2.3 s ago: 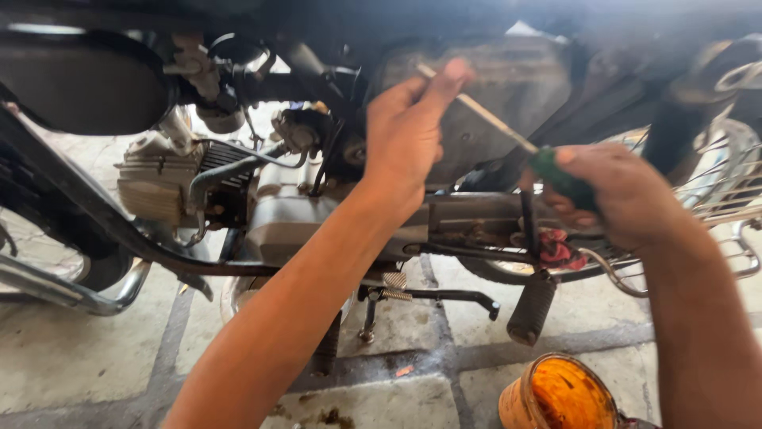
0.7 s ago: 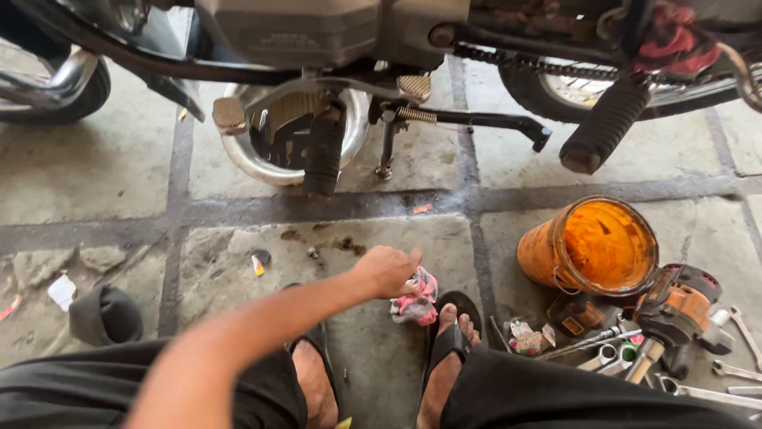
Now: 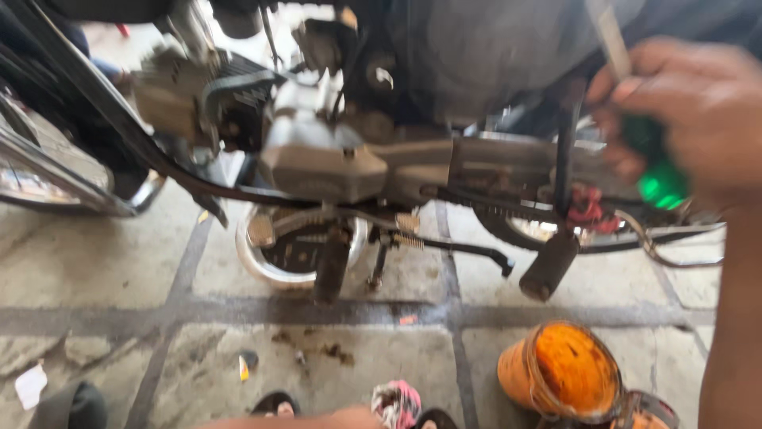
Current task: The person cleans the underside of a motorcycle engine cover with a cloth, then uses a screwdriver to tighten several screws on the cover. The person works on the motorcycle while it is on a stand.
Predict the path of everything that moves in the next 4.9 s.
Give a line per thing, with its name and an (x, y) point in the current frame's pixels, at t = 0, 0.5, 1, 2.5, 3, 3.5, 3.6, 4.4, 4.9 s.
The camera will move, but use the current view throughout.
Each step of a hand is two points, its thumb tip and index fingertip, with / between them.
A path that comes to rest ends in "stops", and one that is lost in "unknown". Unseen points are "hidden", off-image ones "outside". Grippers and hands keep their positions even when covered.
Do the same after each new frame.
green-handled screwdriver: (631, 101) (529, 213) (488, 234) (475, 206) (475, 203) (487, 188) (493, 187) (485, 195) (491, 188)
small metal screw: hidden hidden (459, 171) (470, 140) (465, 138) stops
left hand: outside/(385, 428) (455, 126)/(468, 137) (447, 150)/(454, 156) (458, 136)/(478, 146) (463, 150)/(480, 168) (476, 150)/(489, 174) (478, 159)/(499, 179) (495, 174)/(510, 207) (494, 174)/(483, 200)
right hand: (621, 91)/(598, 92) (514, 217)/(512, 189) (478, 251)/(475, 226) (470, 218)/(464, 203) (477, 186)/(458, 182) (496, 225)/(515, 235) (512, 219)/(527, 237) (516, 224)/(520, 243) (497, 226)/(523, 226)

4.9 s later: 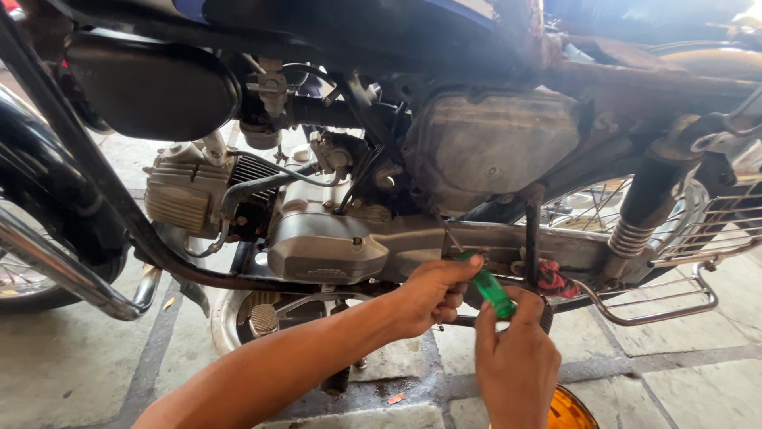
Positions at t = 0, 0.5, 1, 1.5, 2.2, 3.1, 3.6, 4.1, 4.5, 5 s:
green-handled screwdriver: (474, 268) (473, 268) (470, 268) (465, 275) (466, 265) (455, 266) (459, 281) (441, 351) (486, 332) (440, 289)
left hand: (475, 256)/(467, 278) (474, 254)/(483, 280) (477, 252)/(474, 280) (474, 258)/(483, 282) (475, 260)/(477, 278) (455, 246)/(462, 272) (423, 273)/(433, 271) (415, 264)/(426, 267) (428, 283)/(438, 284) (422, 292)/(434, 295)
right hand: (485, 303)/(505, 301) (497, 297)/(513, 305) (479, 303)/(503, 300) (477, 299)/(502, 294) (482, 299)/(500, 299) (458, 289)/(462, 292) (469, 315)/(448, 313) (447, 390)/(434, 381) (459, 344)/(454, 343) (432, 306)/(437, 297)

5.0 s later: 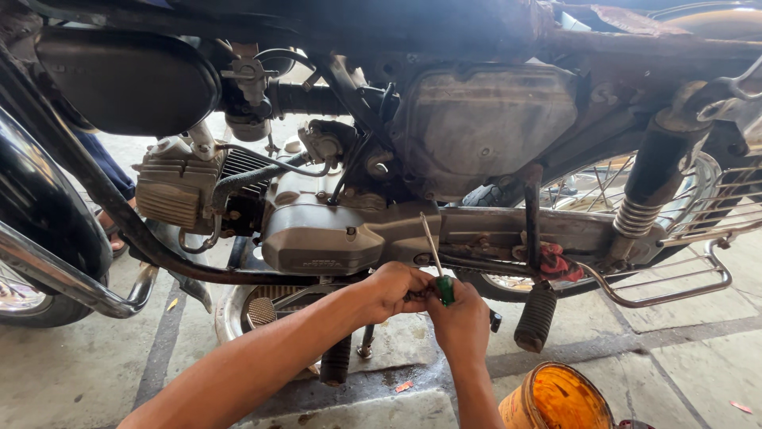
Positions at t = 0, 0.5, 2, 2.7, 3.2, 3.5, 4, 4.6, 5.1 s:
green-handled screwdriver: (442, 278) (469, 280) (464, 272) (459, 262) (464, 267) (465, 268) (461, 264) (434, 281) (432, 278)
small metal screw: hidden (433, 289) (440, 274) (441, 270) (442, 277) (440, 275) (442, 266) (412, 203) (409, 202)
left hand: (424, 282)/(437, 284) (424, 286)/(429, 283) (434, 278)/(436, 274) (432, 269)/(437, 272) (435, 276)/(436, 277) (434, 264)/(434, 277) (436, 259)/(432, 270) (404, 199)/(407, 209) (402, 196)/(409, 205)
right hand: (433, 296)/(439, 286) (441, 294)/(442, 290) (445, 278)/(444, 270) (443, 274)/(445, 267) (442, 280)/(443, 277) (443, 281)/(444, 279) (443, 281)/(450, 273) (432, 307)/(446, 279) (434, 304)/(444, 274)

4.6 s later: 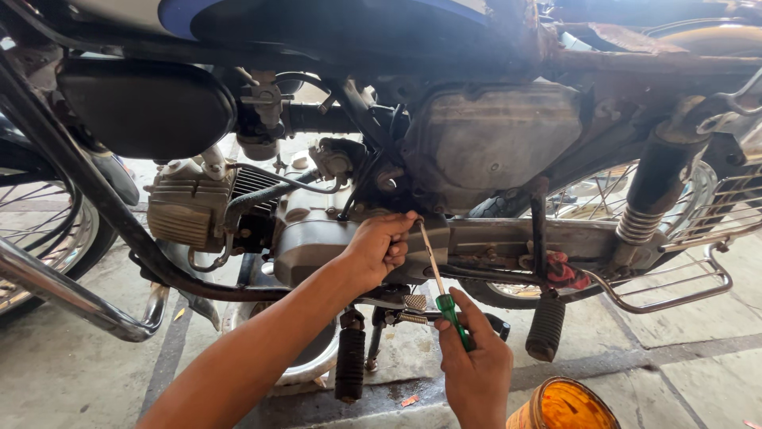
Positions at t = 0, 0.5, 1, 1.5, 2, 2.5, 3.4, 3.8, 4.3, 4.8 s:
green-handled screwdriver: (443, 297) (441, 294) (438, 247) (431, 231) (445, 210) (438, 213) (451, 213) (450, 212) (445, 204) (447, 200)
small metal screw: (419, 218) (416, 217) (414, 170) (411, 161) (405, 152) stops
left hand: (411, 214)/(414, 224) (409, 211)/(416, 220) (402, 162)/(408, 181) (411, 145)/(407, 171) (421, 173)/(427, 201) (433, 187)/(451, 207) (450, 200)/(468, 237) (452, 207)/(468, 239) (448, 205)/(472, 227) (439, 193)/(482, 220)
right hand: (441, 323)/(455, 294) (443, 320)/(452, 290) (441, 274)/(447, 242) (435, 256)/(445, 223) (446, 232)/(453, 200) (462, 258)/(476, 246) (475, 243)/(498, 246) (473, 248)/(503, 242) (471, 239)/(502, 244) (471, 245)/(494, 228)

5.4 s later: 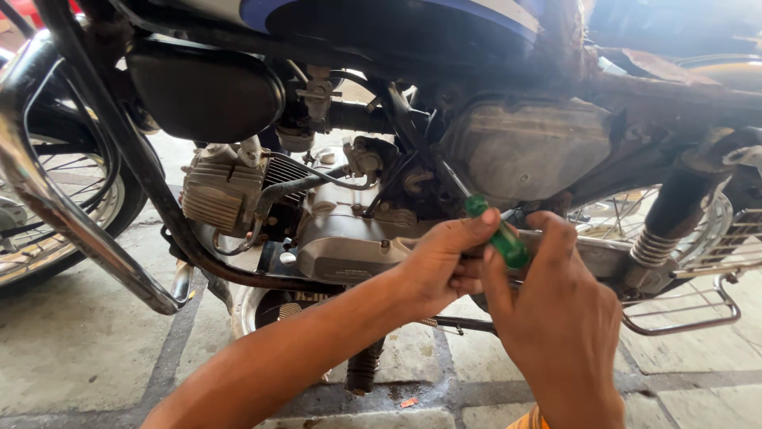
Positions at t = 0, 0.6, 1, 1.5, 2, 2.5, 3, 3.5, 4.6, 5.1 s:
green-handled screwdriver: (477, 209) (474, 207) (476, 204) (474, 209) (472, 205) (487, 203) (478, 202) (553, 263) (494, 250) (504, 247)
left hand: (488, 209)/(491, 242) (487, 211)/(511, 238) (476, 202)/(499, 232) (480, 200)/(490, 233) (481, 198)/(494, 227) (490, 188)/(506, 210) (471, 170)/(486, 213) (443, 278)/(455, 279) (450, 253)/(461, 248) (450, 264)/(457, 253)
right hand: (497, 249)/(527, 244) (505, 244)/(525, 245) (505, 240)/(532, 260) (484, 257)/(517, 252) (484, 256)/(515, 243) (496, 229)/(518, 235) (500, 214)/(496, 231) (564, 296)/(556, 306) (467, 266)/(466, 268) (475, 264)/(476, 264)

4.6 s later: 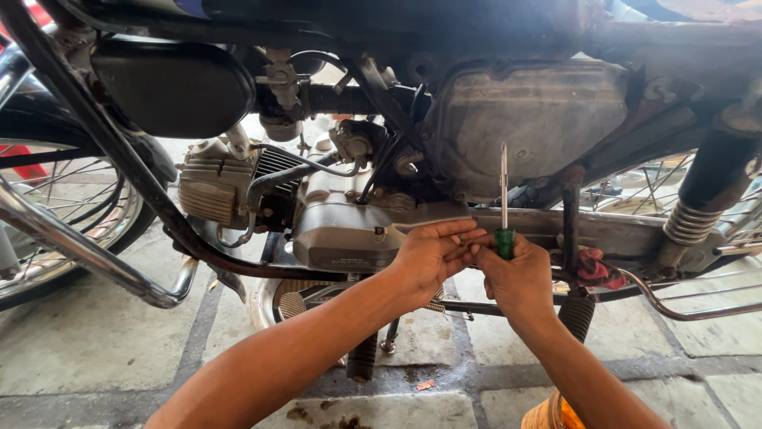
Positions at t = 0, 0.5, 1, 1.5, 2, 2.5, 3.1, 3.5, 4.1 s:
green-handled screwdriver: (505, 230) (517, 226) (505, 230) (504, 226) (509, 223) (514, 220) (512, 220) (505, 218) (488, 216)
small metal screw: (468, 244) (478, 242) (470, 242) (467, 239) (471, 233) (475, 229) stops
left hand: (459, 234)/(472, 228) (460, 246)/(468, 234) (456, 237)/(460, 234) (454, 236)/(456, 229) (463, 234)/(467, 226) (466, 234)/(473, 221) (472, 225)/(475, 215) (470, 218)/(470, 216) (470, 219)/(472, 218)
right hand: (475, 247)/(474, 250) (485, 246)/(487, 245) (474, 250)/(479, 249) (472, 246)/(476, 244) (477, 238)/(479, 237) (481, 233)/(480, 231) (480, 231)/(483, 222) (473, 233)/(483, 217) (481, 232)/(483, 226)

